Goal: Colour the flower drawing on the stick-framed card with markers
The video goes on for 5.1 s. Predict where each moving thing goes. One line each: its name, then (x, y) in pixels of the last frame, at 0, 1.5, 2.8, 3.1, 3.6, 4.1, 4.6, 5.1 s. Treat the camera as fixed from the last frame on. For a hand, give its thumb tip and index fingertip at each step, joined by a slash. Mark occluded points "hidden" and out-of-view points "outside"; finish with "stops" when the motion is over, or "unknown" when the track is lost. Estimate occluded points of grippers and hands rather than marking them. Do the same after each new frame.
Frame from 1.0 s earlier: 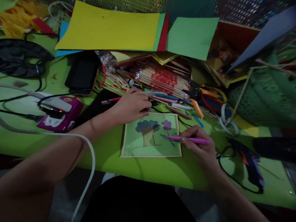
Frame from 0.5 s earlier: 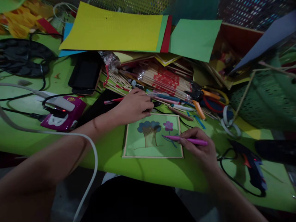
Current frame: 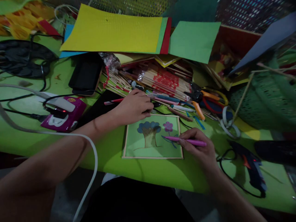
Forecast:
pink marker: (185, 141) (193, 143) (194, 142) (193, 143) (190, 142) (187, 141) (185, 140) (188, 142)
right hand: (179, 139)/(182, 140) (186, 140)/(188, 141) (187, 140)/(190, 140) (186, 140)/(189, 141) (184, 140)/(186, 141) (180, 141)/(182, 139) (179, 140)/(181, 139) (181, 141)/(184, 141)

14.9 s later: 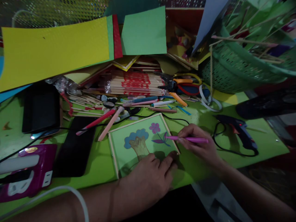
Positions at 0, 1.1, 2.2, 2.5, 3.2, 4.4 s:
right hand: (178, 139)/(180, 139) (178, 141)/(180, 142) (179, 141)/(181, 142) (179, 142)/(181, 143) (182, 136)/(186, 137) (180, 137)/(184, 139)

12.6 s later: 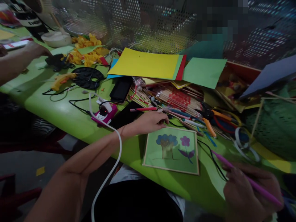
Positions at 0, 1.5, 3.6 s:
stick-framed drawing card: (171, 150) (174, 154) (177, 155)
peach marker: (150, 114) (150, 114) (162, 104)
left hand: (162, 124)/(166, 123) (164, 132)/(163, 133) (158, 101)/(165, 97)

